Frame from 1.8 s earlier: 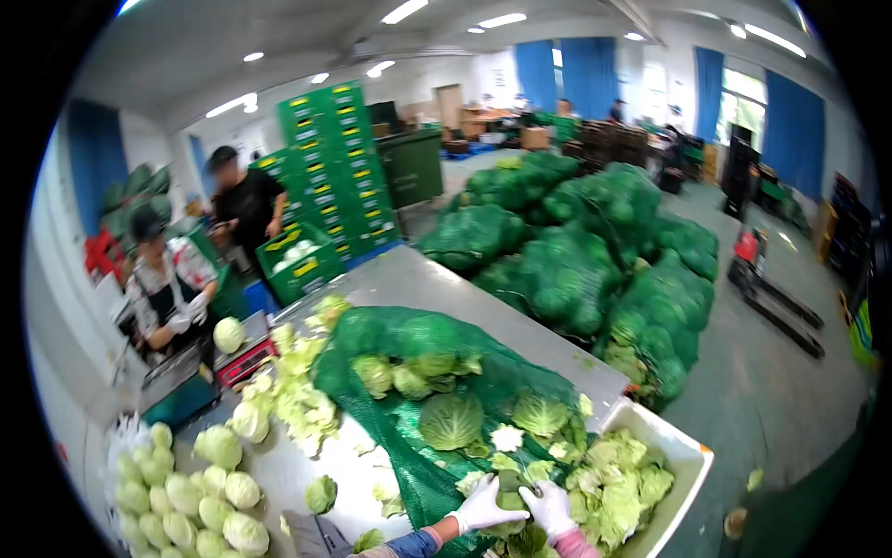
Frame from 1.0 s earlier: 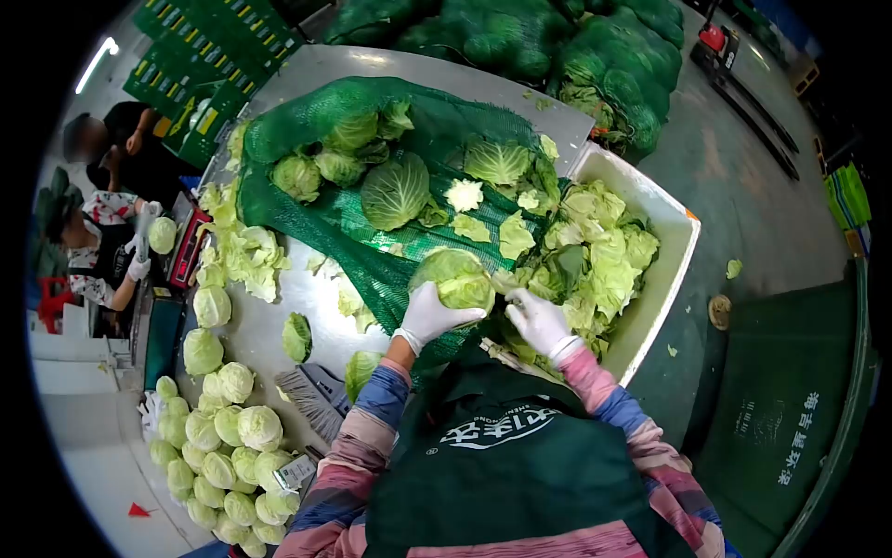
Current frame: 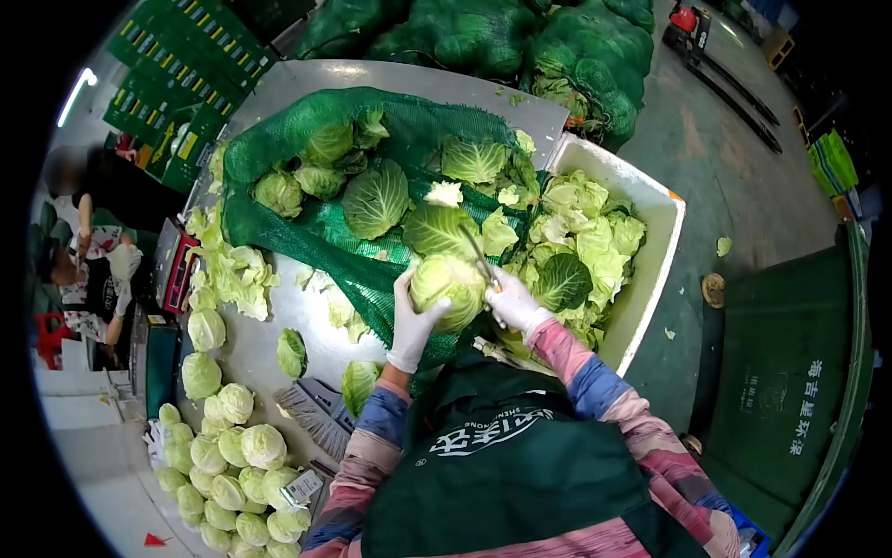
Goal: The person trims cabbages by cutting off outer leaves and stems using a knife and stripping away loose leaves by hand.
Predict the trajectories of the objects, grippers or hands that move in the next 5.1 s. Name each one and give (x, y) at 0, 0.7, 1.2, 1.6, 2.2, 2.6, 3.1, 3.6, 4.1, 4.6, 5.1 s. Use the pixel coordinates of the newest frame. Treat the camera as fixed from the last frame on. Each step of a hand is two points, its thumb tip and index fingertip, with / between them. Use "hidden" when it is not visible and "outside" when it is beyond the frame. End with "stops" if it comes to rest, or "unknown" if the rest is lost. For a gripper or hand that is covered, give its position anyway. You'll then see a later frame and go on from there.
pale green cabbage: (447, 290) (461, 287) (463, 278) (462, 273) (459, 278) (466, 273) (465, 272) (454, 279) (449, 277) (458, 278) (472, 281)
small knife: (478, 254) (481, 242) (497, 266) (489, 260) (481, 258) (475, 257) (467, 255) (496, 251) (519, 247) (463, 251) (487, 223)
green outer cabbage leaf: (438, 229) (461, 209) (461, 209) (461, 209) (516, 247) hidden hidden hidden hidden hidden hidden
left hand: (451, 302)/(419, 268) (458, 291)/(432, 265) (459, 266)/(436, 268) (468, 268)/(434, 271) (449, 276)/(437, 267) (473, 268)/(437, 257) (474, 268)/(436, 256) (436, 281)/(419, 275) (428, 281)/(419, 280) (480, 285)/(431, 251) (482, 307)/(444, 258)
right hand: (483, 292)/(480, 266) (479, 252)/(484, 234) (492, 276)/(506, 263) (488, 267)/(494, 247) (557, 263)/(572, 252) (498, 264)/(507, 223) (483, 273)/(486, 241) (480, 252)/(505, 227) (510, 262)/(517, 254) (480, 271)/(481, 240) (506, 236)/(502, 223)

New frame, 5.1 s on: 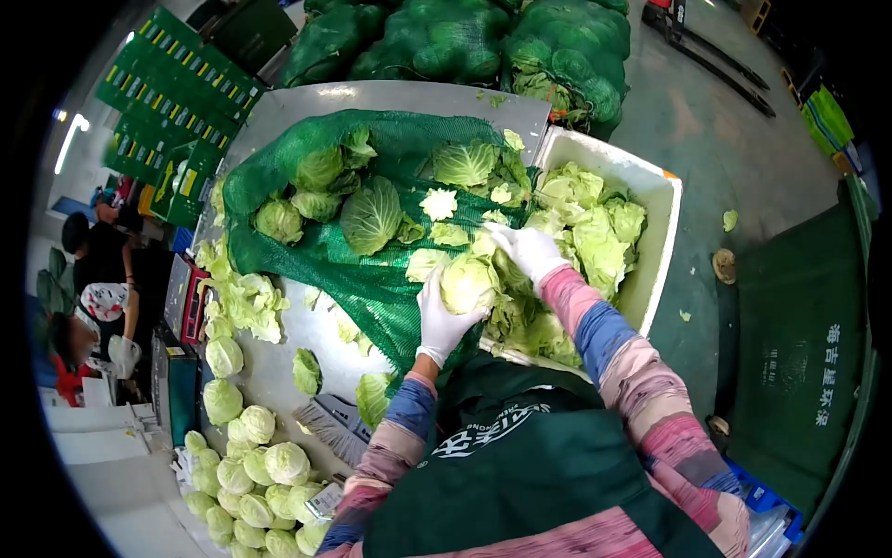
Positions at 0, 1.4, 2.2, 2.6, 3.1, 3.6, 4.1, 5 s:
pale green cabbage: (468, 285) (432, 304) (452, 285) (463, 297) (451, 288) (455, 291) (451, 302) (417, 281)
small knife: (478, 226) (470, 264) (455, 265) (451, 268) (446, 272) (446, 271) hidden hidden
left hand: (481, 309)/(439, 266) (440, 310)/(433, 303) (476, 305)/(428, 273) (480, 318)/(430, 280) (477, 301)/(426, 269) (479, 309)/(432, 275) (465, 329)/(423, 294) (390, 286)/(410, 277)
right hand: (498, 236)/(493, 224) (467, 279)/(480, 275) (466, 279)/(472, 258) (500, 254)/(506, 250) (467, 286)/(464, 249) (468, 283)/(463, 257) (477, 300)/(498, 255) (517, 282)/(508, 249)

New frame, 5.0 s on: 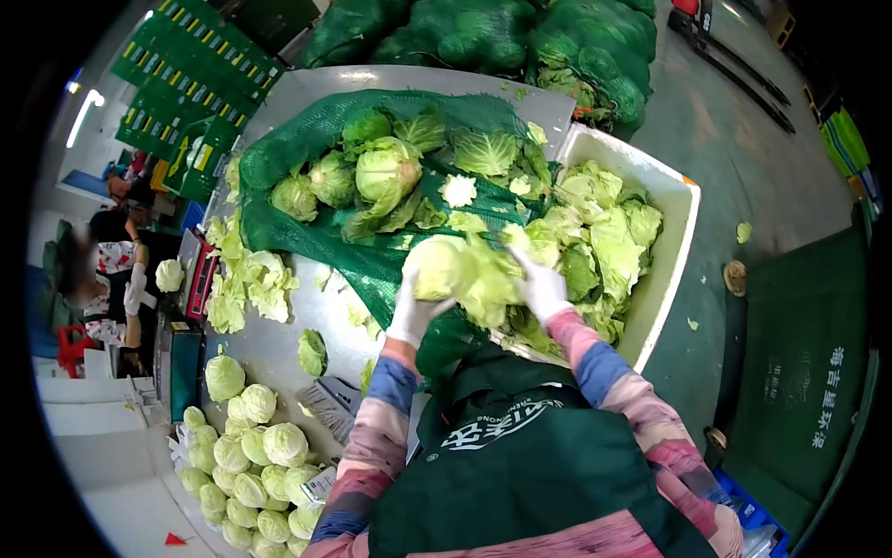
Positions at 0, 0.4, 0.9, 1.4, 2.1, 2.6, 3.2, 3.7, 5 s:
pale green cabbage: (439, 268) (291, 328) (226, 335) stops
leafy green cabbage: (387, 170) (387, 170) (387, 170) (418, 183) (464, 266) (449, 283) (455, 283) (464, 268) (468, 275)
small knife: hidden hidden hidden hidden hidden (490, 278) (498, 285) (500, 230) (506, 256)
large veined cabbage leaf: hidden hidden hidden hidden (480, 231) (549, 239) stops
left hand: (410, 272)/(429, 265) (271, 342)/(295, 326) (323, 192)/(333, 194) (416, 182)/(388, 162) (485, 293)/(442, 239) (459, 299)/(412, 259) (474, 310)/(420, 268) (452, 286)/(421, 266) (456, 291)/(435, 287)
right hand: (536, 278)/(530, 243) (625, 252)/(644, 233) (511, 292)/(513, 261) (543, 216)/(563, 185) (493, 240)/(502, 234) (495, 294)/(498, 286) (499, 297)/(505, 292) (508, 268)/(501, 234) (485, 278)/(515, 236)

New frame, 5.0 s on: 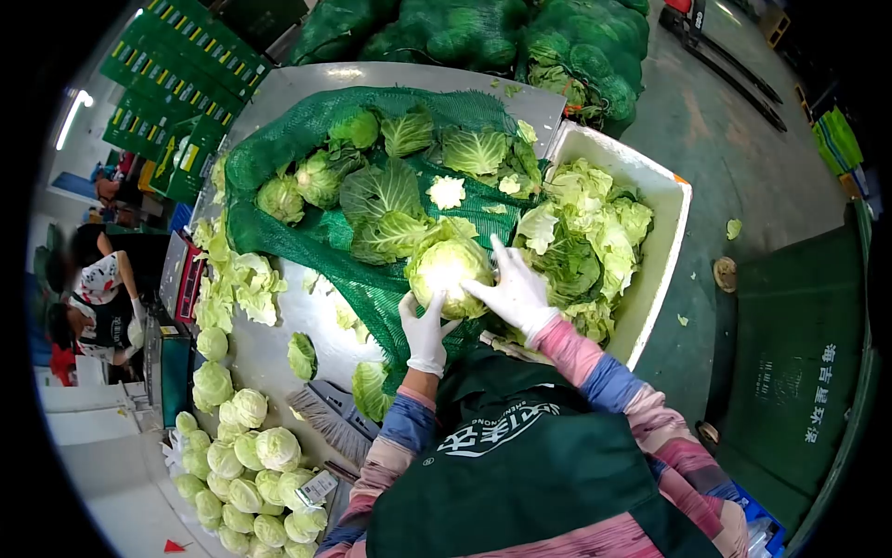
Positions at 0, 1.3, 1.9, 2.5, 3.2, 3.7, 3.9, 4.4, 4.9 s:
leafy green cabbage: (453, 276) (451, 272) (461, 266) (456, 274) (456, 261) (455, 262) (458, 256) (451, 276) (438, 269)
small knife: (492, 257) (488, 203) (496, 261) (486, 249) (474, 235) (488, 236) (456, 243) (477, 239) (495, 237)
left hand: (441, 293)/(420, 288) (413, 278)/(404, 274) (476, 286)/(425, 247) (460, 291)/(417, 263) (470, 289)/(422, 242) (466, 284)/(418, 244) (478, 277)/(432, 238) (460, 309)/(420, 260) (435, 292)/(410, 257)
right hand: (471, 280)/(501, 236) (492, 238)/(503, 219) (488, 277)/(501, 243) (532, 224)/(531, 218) (468, 264)/(492, 254) (495, 255)/(503, 225) (474, 260)/(473, 217) (528, 217)/(536, 203) (494, 270)/(499, 249)

